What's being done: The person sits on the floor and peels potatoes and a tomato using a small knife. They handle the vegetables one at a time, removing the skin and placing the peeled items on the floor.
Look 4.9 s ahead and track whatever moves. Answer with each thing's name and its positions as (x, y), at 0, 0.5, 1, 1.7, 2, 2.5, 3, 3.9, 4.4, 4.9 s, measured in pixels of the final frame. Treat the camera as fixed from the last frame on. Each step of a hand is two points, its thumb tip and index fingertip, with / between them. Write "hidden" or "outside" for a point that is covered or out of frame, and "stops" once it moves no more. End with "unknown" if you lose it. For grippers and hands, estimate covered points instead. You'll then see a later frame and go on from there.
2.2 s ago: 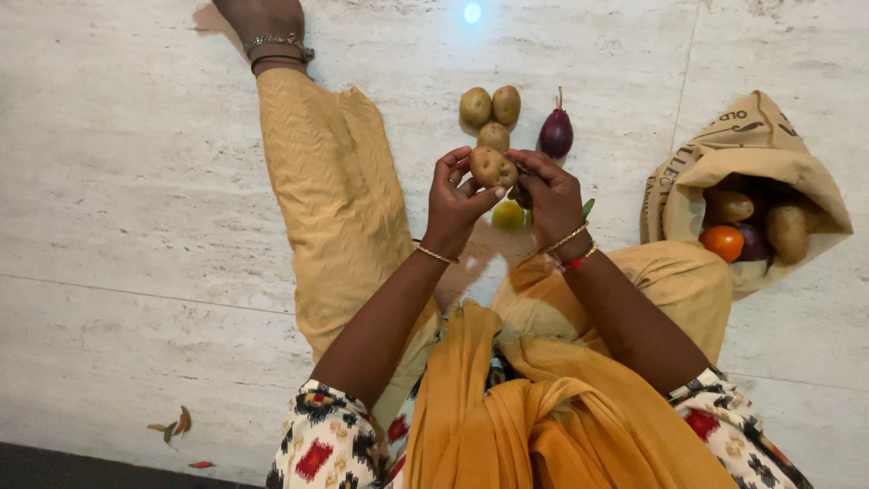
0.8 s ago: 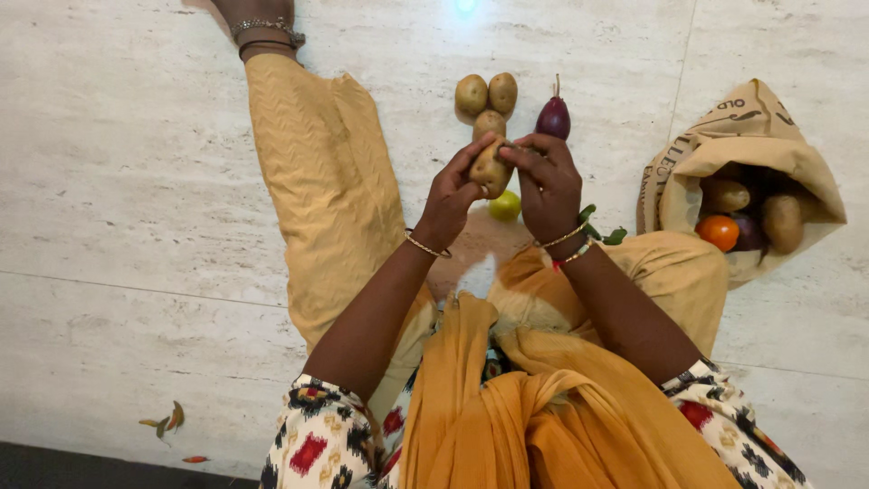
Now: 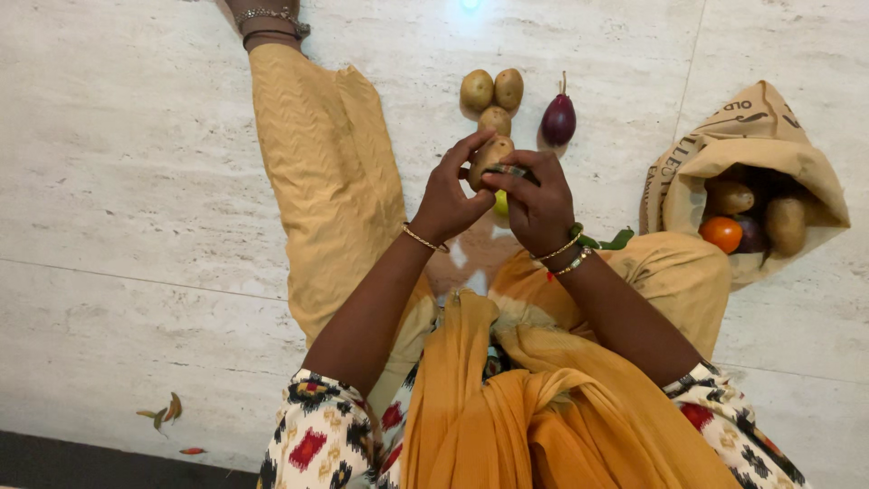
brown potato: (490, 160) (488, 164) (490, 183) (463, 146) (454, 125) (467, 123) (453, 112) stops
orange-red tomato: (721, 235) (721, 235) (721, 235) (721, 235) (721, 235) (738, 229) (723, 209) (768, 236) outside (441, 209)
small dark knife: (505, 170) (502, 177) (511, 159) (493, 188) hidden hidden hidden hidden hidden hidden
left hand: (489, 191)/(491, 131) (492, 194)/(484, 124) (500, 210)/(497, 139) (471, 169)/(451, 109) (461, 140)/(440, 92) (485, 148)/(450, 98) (470, 164)/(438, 125) (397, 195)/(358, 208) (564, 339)/(511, 305) (419, 170)/(450, 172)
right hand: (510, 185)/(491, 177) (502, 191)/(484, 185) (509, 172)/(492, 162) (497, 190)/(484, 182) (542, 182)/(523, 172) (745, 228)/(759, 218) (712, 212)/(720, 193) (744, 237)/(771, 216) outside (447, 228)/(456, 176)

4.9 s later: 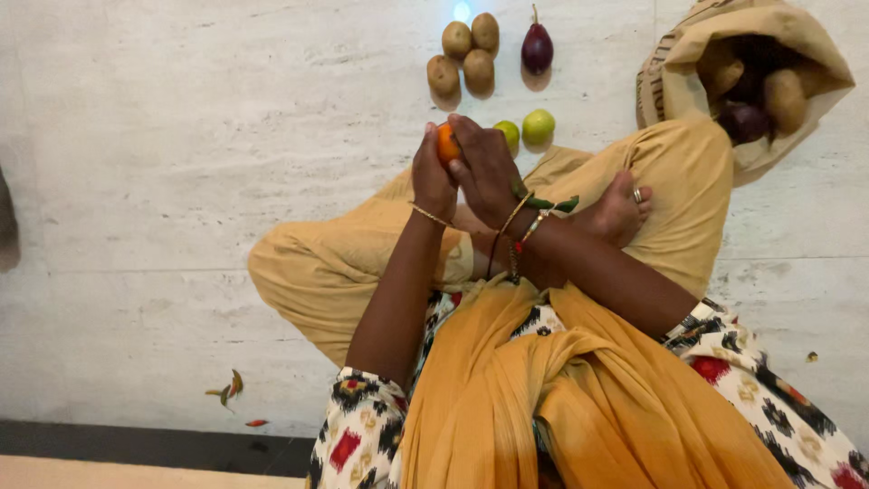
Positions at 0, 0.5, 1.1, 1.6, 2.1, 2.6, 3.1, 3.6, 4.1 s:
orange-red tomato: (449, 144) (489, 140) (494, 117) (499, 120) (492, 117) (495, 114) (499, 105) (502, 106) (509, 105)
small dark knife: hidden hidden (505, 116) (543, 87) (518, 99) (517, 95) (516, 91) (516, 88) hidden
left hand: (429, 125)/(455, 125) (476, 122)/(495, 135) (471, 106)/(499, 112) (471, 96)/(503, 104) (463, 99)/(497, 100) (471, 99)/(494, 92) (486, 105)/(491, 92) (499, 112)/(494, 90) (499, 107)/(499, 94)
right hand: (456, 156)/(458, 110) (487, 152)/(491, 109) (497, 129)/(507, 85) (531, 86)/(538, 74) (513, 103)/(506, 90) (505, 113)/(497, 101) (516, 98)/(502, 86) (524, 94)/(510, 81) (533, 92)/(521, 77)

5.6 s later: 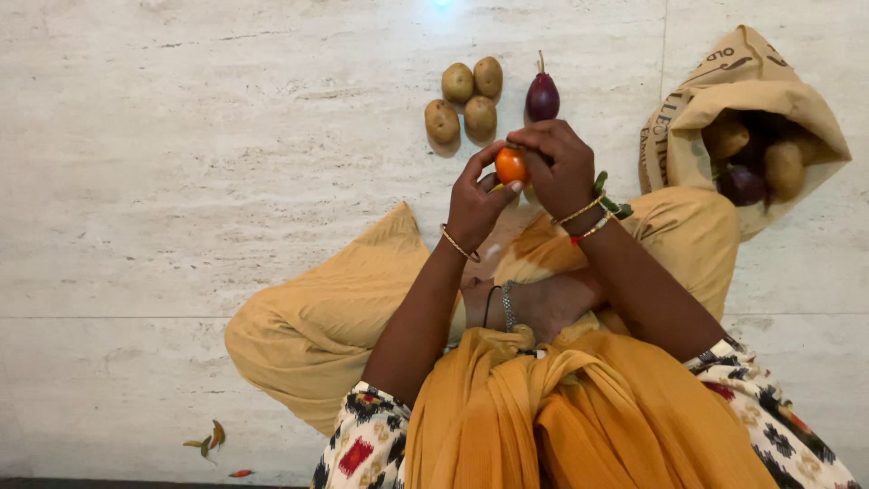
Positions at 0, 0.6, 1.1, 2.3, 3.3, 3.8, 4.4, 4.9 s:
orange-red tomato: (512, 166) (511, 167) (487, 153) (496, 172) (484, 311) (498, 162) (489, 151) (503, 159)
small dark knife: (520, 147) (521, 142) (508, 168) (516, 185) (548, 182) (520, 173) (491, 142) (513, 141)
left hand: (517, 185)/(499, 144) (511, 183)/(496, 142) (484, 169)/(480, 136) (499, 181)/(486, 154) (494, 309)/(487, 307) (498, 164)/(489, 143) (473, 149)/(471, 141) (493, 157)/(491, 138)
right hand: (528, 148)/(516, 134) (525, 143)/(514, 134) (513, 165)/(507, 160) (526, 183)/(512, 174) (546, 175)/(539, 170) (522, 162)/(513, 151) (503, 141)/(488, 129) (522, 142)/(509, 129)

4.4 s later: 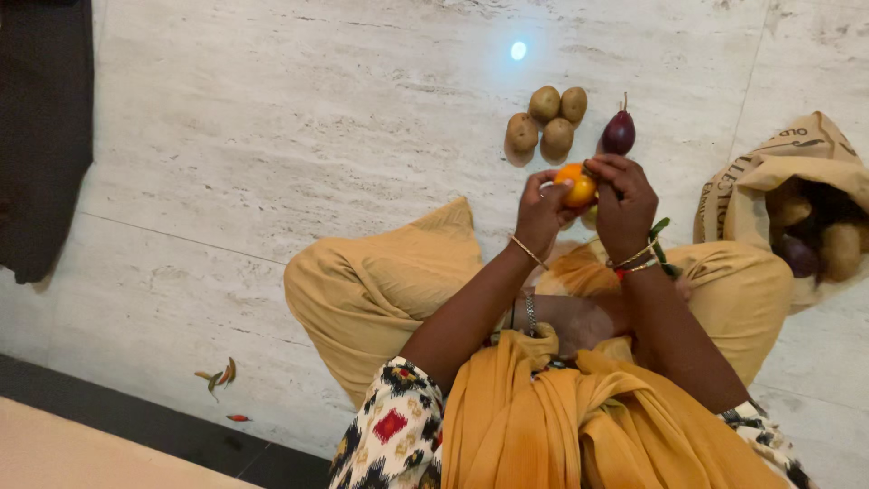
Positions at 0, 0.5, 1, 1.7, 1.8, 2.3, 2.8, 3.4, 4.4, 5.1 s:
orange-red tomato: (576, 186) (590, 196) (585, 185) (599, 192) (591, 185) (587, 186) (597, 197) stops
small dark knife: (592, 175) (611, 179) (609, 185) (624, 179) (611, 183) (611, 182) (620, 188) (619, 188) (603, 188) (616, 195)
left hand: (563, 180)/(559, 174) (581, 191)/(581, 175) (586, 197)/(576, 166) (597, 207)/(586, 174) (593, 199)/(580, 172) (588, 198)/(577, 169) (591, 207)/(585, 171) stops
right hand: (603, 176)/(593, 162) (619, 182)/(610, 168) (617, 186)/(606, 174) (629, 182)/(619, 171) (620, 188)/(607, 179) (621, 184)/(611, 172) (622, 181)/(613, 168) (623, 182)/(612, 172) (614, 188)/(601, 179) (617, 181)/(608, 168)

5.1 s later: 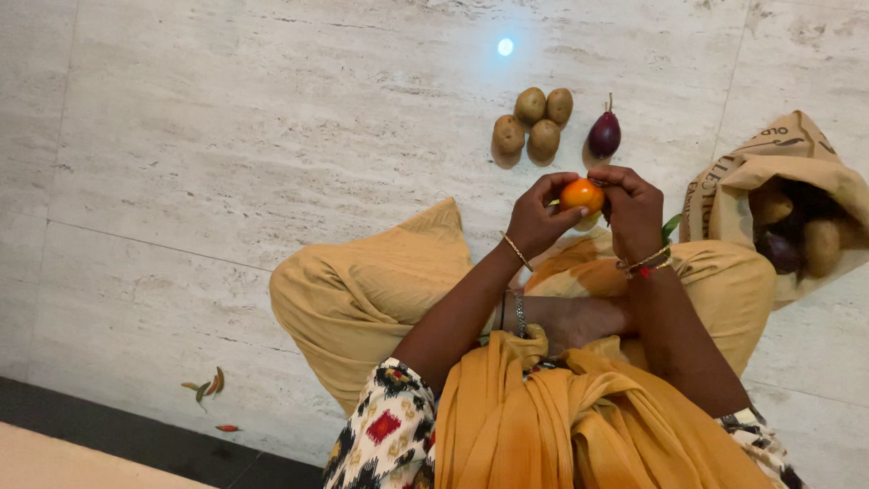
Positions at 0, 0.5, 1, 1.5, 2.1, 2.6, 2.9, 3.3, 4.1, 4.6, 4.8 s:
orange-red tomato: (581, 198) (582, 196) (580, 199) (572, 196) (568, 188) (567, 194) (567, 202) (571, 197) (559, 190) (569, 181) (577, 185)
small dark knife: (604, 198) (606, 204) (605, 204) (596, 196) (593, 203) (585, 186) (584, 187) (600, 183) (577, 191) (582, 191) (601, 189)
left hand: (584, 210)/(574, 179) (584, 214)/(570, 171) (581, 215)/(569, 169) (577, 212)/(564, 170) (575, 202)/(559, 172) (578, 208)/(556, 165) (577, 212)/(561, 166) (578, 210)/(563, 172) (572, 199)/(555, 173) (574, 201)/(561, 164) (576, 198)/(569, 167)
right hand: (605, 184)/(596, 172) (603, 189)/(595, 176) (601, 185)/(590, 174) (598, 183)/(587, 170) (592, 185)/(585, 172) (585, 188)/(581, 176) (593, 191)/(581, 175) (595, 185)/(592, 169) (586, 193)/(577, 182) (594, 195)/(584, 179) (608, 191)/(597, 182)

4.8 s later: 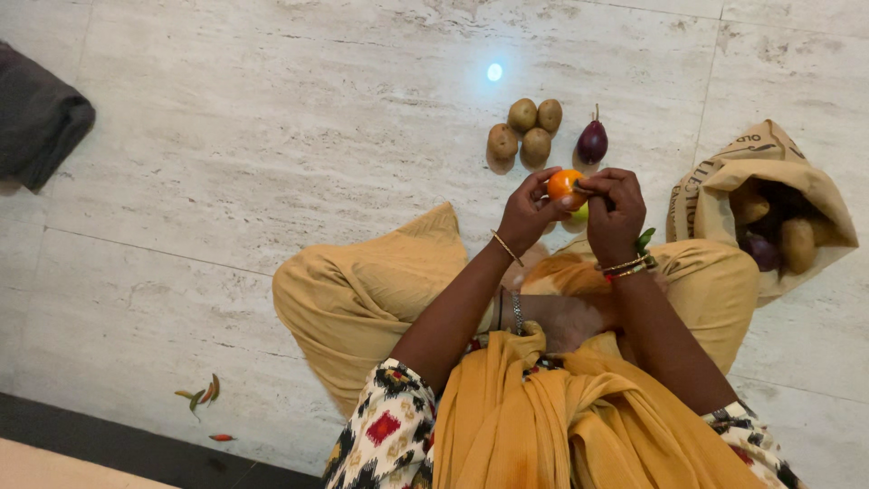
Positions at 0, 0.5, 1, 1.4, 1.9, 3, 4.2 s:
small dark knife: (589, 190) (591, 193) (576, 204) (571, 201) (588, 197) (579, 194) (554, 207)
left hand: (565, 200)/(558, 170) (551, 184)/(563, 174) (532, 174)/(547, 176) (542, 181)/(554, 180) (549, 184)/(564, 184) (553, 191)/(558, 166) (567, 214)/(559, 177)
right hand: (596, 192)/(585, 183) (596, 194)/(589, 185) (583, 201)/(575, 194) (581, 201)/(570, 192) (592, 195)/(583, 189) (585, 195)/(576, 182) (572, 204)/(561, 194)

